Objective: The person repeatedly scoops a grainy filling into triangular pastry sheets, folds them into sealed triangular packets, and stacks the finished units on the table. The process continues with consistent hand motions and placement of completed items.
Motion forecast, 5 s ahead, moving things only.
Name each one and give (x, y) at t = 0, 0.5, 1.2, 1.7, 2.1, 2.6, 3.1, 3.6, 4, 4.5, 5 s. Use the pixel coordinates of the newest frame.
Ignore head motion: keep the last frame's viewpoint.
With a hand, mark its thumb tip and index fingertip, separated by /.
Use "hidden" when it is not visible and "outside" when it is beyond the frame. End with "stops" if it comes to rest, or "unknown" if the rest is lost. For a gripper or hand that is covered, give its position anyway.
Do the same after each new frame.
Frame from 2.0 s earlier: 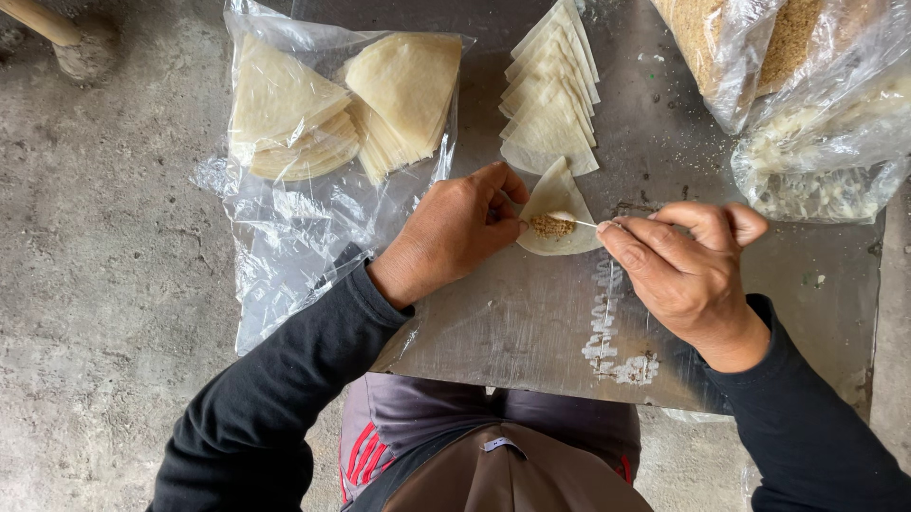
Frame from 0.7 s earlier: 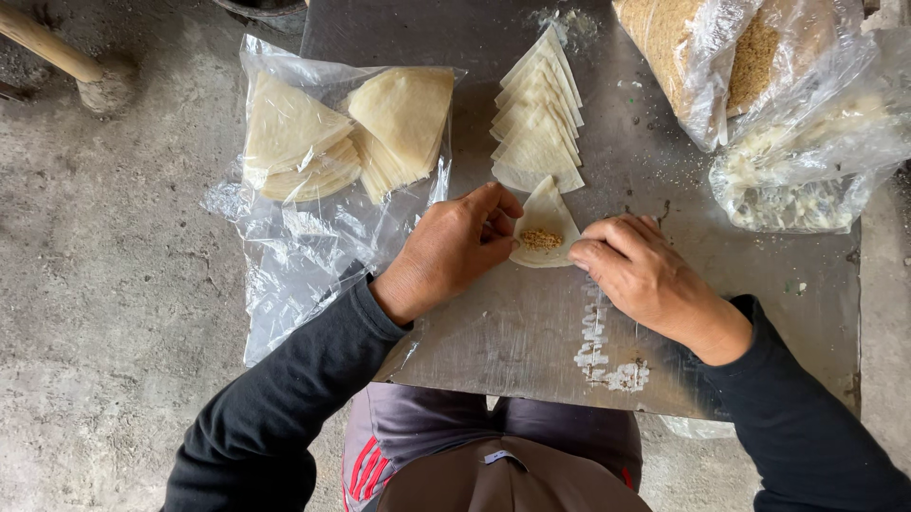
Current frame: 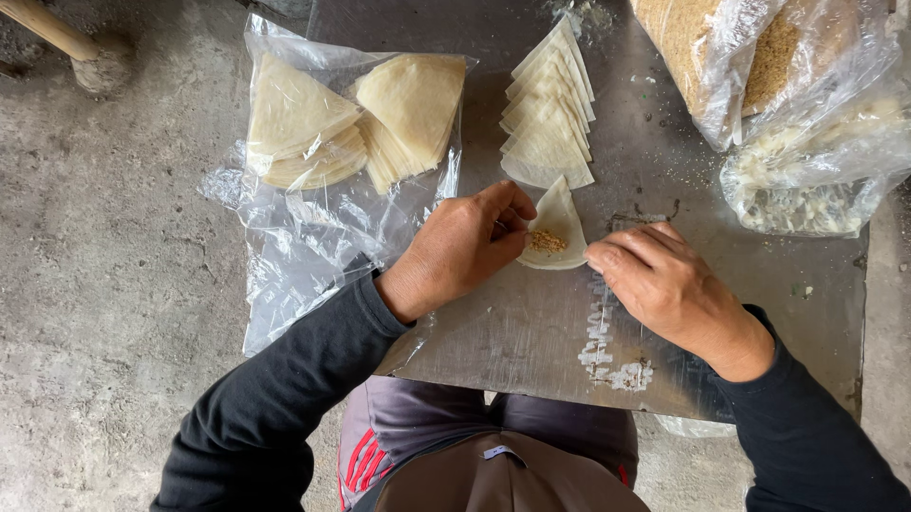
left hand: (524, 235)/(527, 213) (533, 245)/(535, 225) (535, 250)/(532, 233) (529, 272)/(536, 253) (528, 272)/(546, 245) (532, 262)/(542, 245) (541, 254)/(531, 232) (536, 256)/(527, 246) (539, 247)/(532, 235) (542, 239)/(535, 226) (542, 237)/(538, 221)
right hand: (597, 267)/(592, 250) (591, 271)/(580, 257) (556, 263)/(559, 240) (549, 277)/(551, 253) (557, 264)/(559, 248) (567, 263)/(565, 253) (552, 278)/(559, 263) (548, 276)/(559, 260) (547, 270)/(556, 253) (556, 257)/(563, 243) (563, 250)/(566, 234)

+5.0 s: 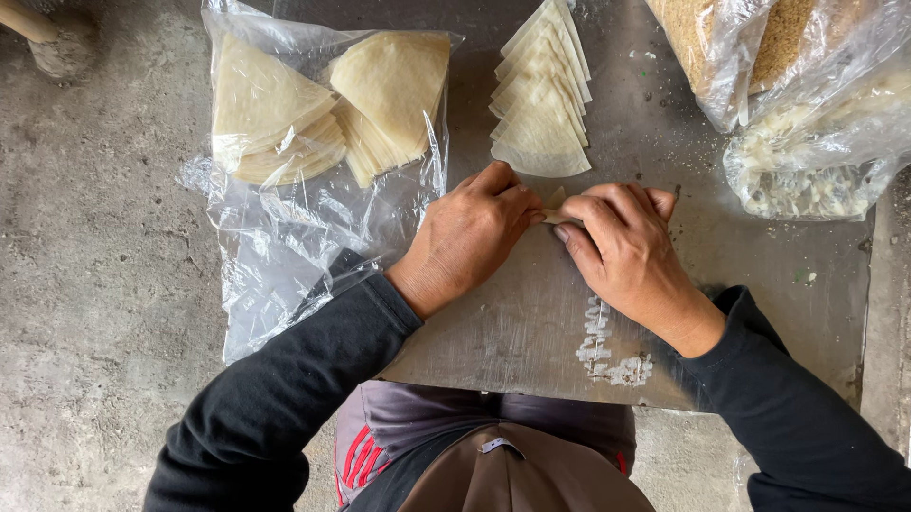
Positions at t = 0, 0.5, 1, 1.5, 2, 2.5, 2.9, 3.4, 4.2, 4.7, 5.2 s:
small white plastic spoon: (743, 110) (743, 110) (743, 110) (743, 110) (743, 110) (743, 110) (743, 110) (743, 110) (743, 110) (765, 80) (784, 53)
triangular pastry sheet: (554, 210) (552, 204) (557, 209) (573, 216) (854, 461) hidden hidden hidden hidden hidden hidden
triangular pastry sheet: (541, 142) (541, 142) (541, 142) (541, 142) (541, 142) (541, 142) (541, 142) (533, 114) (559, 173) (564, 200) (564, 200)
left hand: (537, 218)/(533, 201) (539, 215)/(536, 194) (532, 214)/(535, 189) (547, 218)/(541, 188) (495, 185)/(482, 154) (504, 183)/(496, 166) (505, 156)/(497, 147) (511, 146)/(497, 113) (519, 173)/(513, 154) (520, 204)/(514, 171) (524, 207)/(519, 178)
right hand: (560, 232)/(563, 214) (567, 220)/(569, 205) (565, 240)/(567, 195) (570, 227)/(578, 205) (845, 473)/(856, 465) (753, 375)/(755, 374) outside (528, 166)/(531, 142) (558, 223)/(552, 202) (720, 123)/(741, 103) (810, 92)/(813, 77)

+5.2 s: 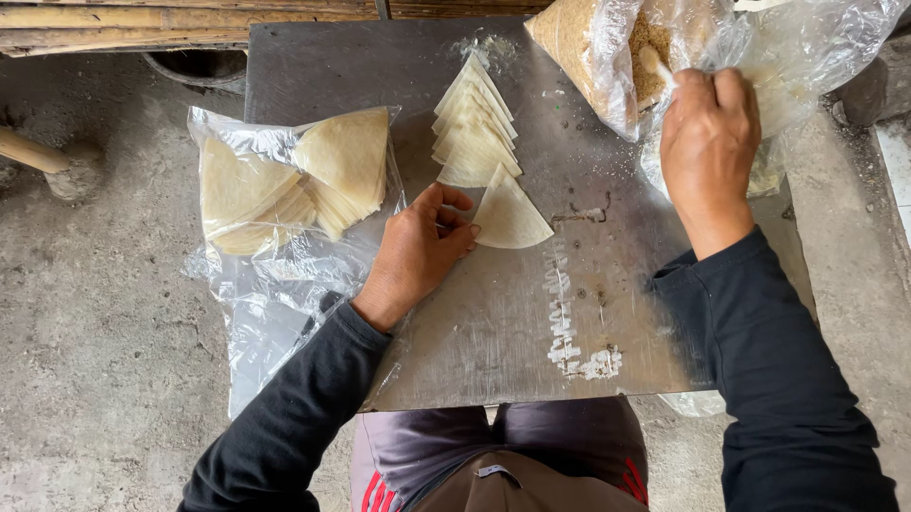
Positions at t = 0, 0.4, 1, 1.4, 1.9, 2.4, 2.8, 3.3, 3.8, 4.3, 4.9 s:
small white plastic spoon: (660, 71) (649, 89) (691, 83) (542, 218) (523, 227) (524, 227) (595, 174) (619, 147) (641, 123) stops
left hand: (473, 230)/(464, 207) (472, 236)/(463, 215) (470, 241)/(461, 219) (466, 240)/(455, 216) (464, 239)/(456, 217) (463, 239)/(457, 218) (463, 240)/(458, 220) (462, 232)/(460, 217) (479, 246)/(474, 225) (486, 246)/(481, 233) (481, 261)/(493, 237)
right hand: (690, 96)/(689, 85) (675, 103)/(669, 105) (718, 102)/(715, 96) (570, 222)/(566, 216) (555, 234)/(542, 224) (559, 242)/(542, 230) (631, 186)/(626, 188) (653, 164)/(648, 155) (546, 240)/(530, 233) (511, 250)/(506, 238) (512, 271)/(506, 248)

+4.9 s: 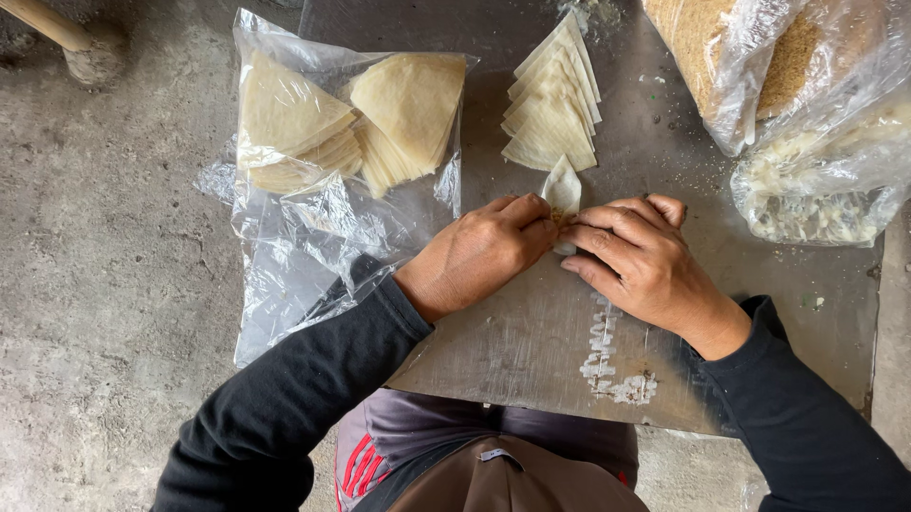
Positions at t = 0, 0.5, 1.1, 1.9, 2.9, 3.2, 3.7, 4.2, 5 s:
triangular pastry sheet: (561, 202) (561, 198) (559, 222) (560, 213) (556, 202) (559, 197) (557, 207) (568, 201) (723, 463)
left hand: (534, 247)/(554, 224) (546, 236)/(555, 218) (547, 236)/(546, 212) (542, 235)/(536, 225) (541, 209)/(536, 195) (541, 209)/(543, 190) (526, 224)/(541, 195) (534, 211)/(544, 188) (516, 204)/(513, 195)
right hand: (565, 266)/(566, 239) (569, 255)/(569, 230) (575, 242)/(581, 224) (558, 248)/(564, 237) (563, 218)/(564, 206) (569, 213)/(574, 198) (572, 235)/(574, 209) (564, 211)/(567, 183) (728, 462)/(731, 458)

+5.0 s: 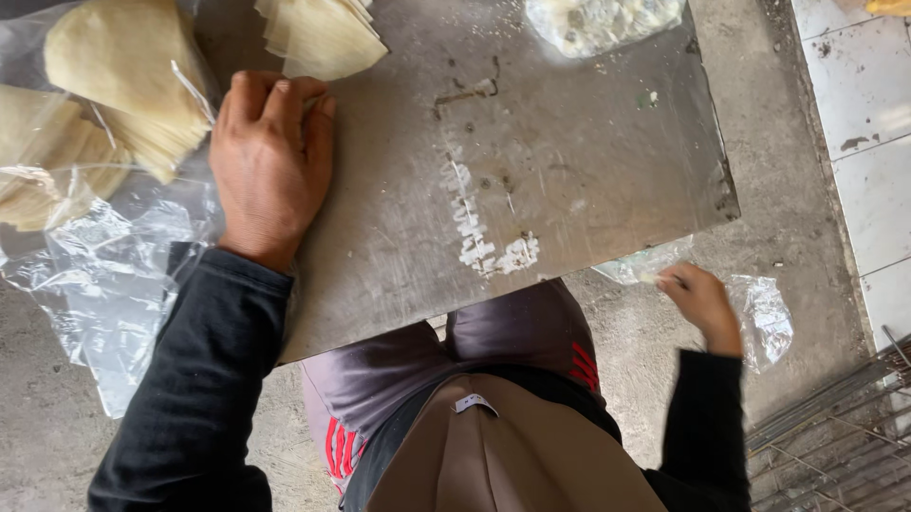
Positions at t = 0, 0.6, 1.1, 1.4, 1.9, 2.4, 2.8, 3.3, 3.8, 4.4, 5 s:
small white plastic spoon: hidden hidden hidden hidden hidden hidden outside outside outside (387, 82) (380, 91)
triangular pastry sheet: (329, 40) (329, 40) outside outside (351, 60) (378, 98) stops
left hand: (320, 105)/(312, 97) (307, 93)/(285, 65) (297, 76)/(277, 20) (295, 72)/(264, 9) (306, 64)/(297, 48) (335, 113)/(312, 81) (341, 119)/(318, 88) (341, 120)/(321, 92) (339, 117)/(317, 89) (339, 118)/(321, 90) (336, 123)/(324, 96)
right hand: (652, 274)/(655, 270) (771, 160)/(781, 140) (328, 46)/(309, 19) outside (356, 100)/(341, 81) outside outside outside outside (434, 83)/(424, 74) (435, 104)/(425, 95)

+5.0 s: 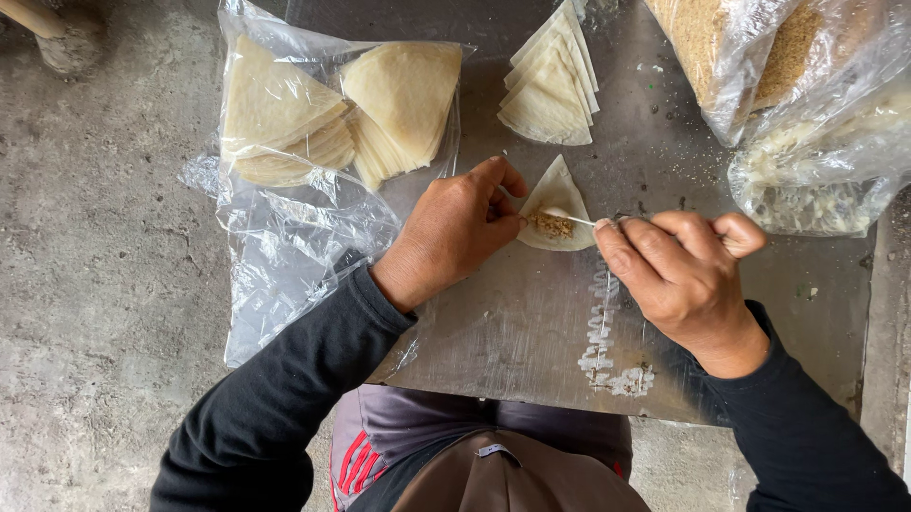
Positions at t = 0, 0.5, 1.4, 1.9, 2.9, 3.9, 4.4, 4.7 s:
small white plastic spoon: (571, 218) (778, 89) (753, 120) stops
left hand: (512, 221)/(513, 194) (512, 219)/(515, 192) (525, 226)/(526, 206) (531, 235)/(542, 226) (536, 241)/(542, 220) (540, 232)/(541, 216) (538, 235)/(538, 221) (542, 226)/(536, 219)
right hand: (607, 240)/(603, 231) (823, 125)/(815, 108) (593, 248)/(586, 235) (588, 234)/(575, 220) (559, 258)/(555, 230) (557, 256)/(563, 242) (554, 251)/(561, 240) (557, 242)/(566, 222)

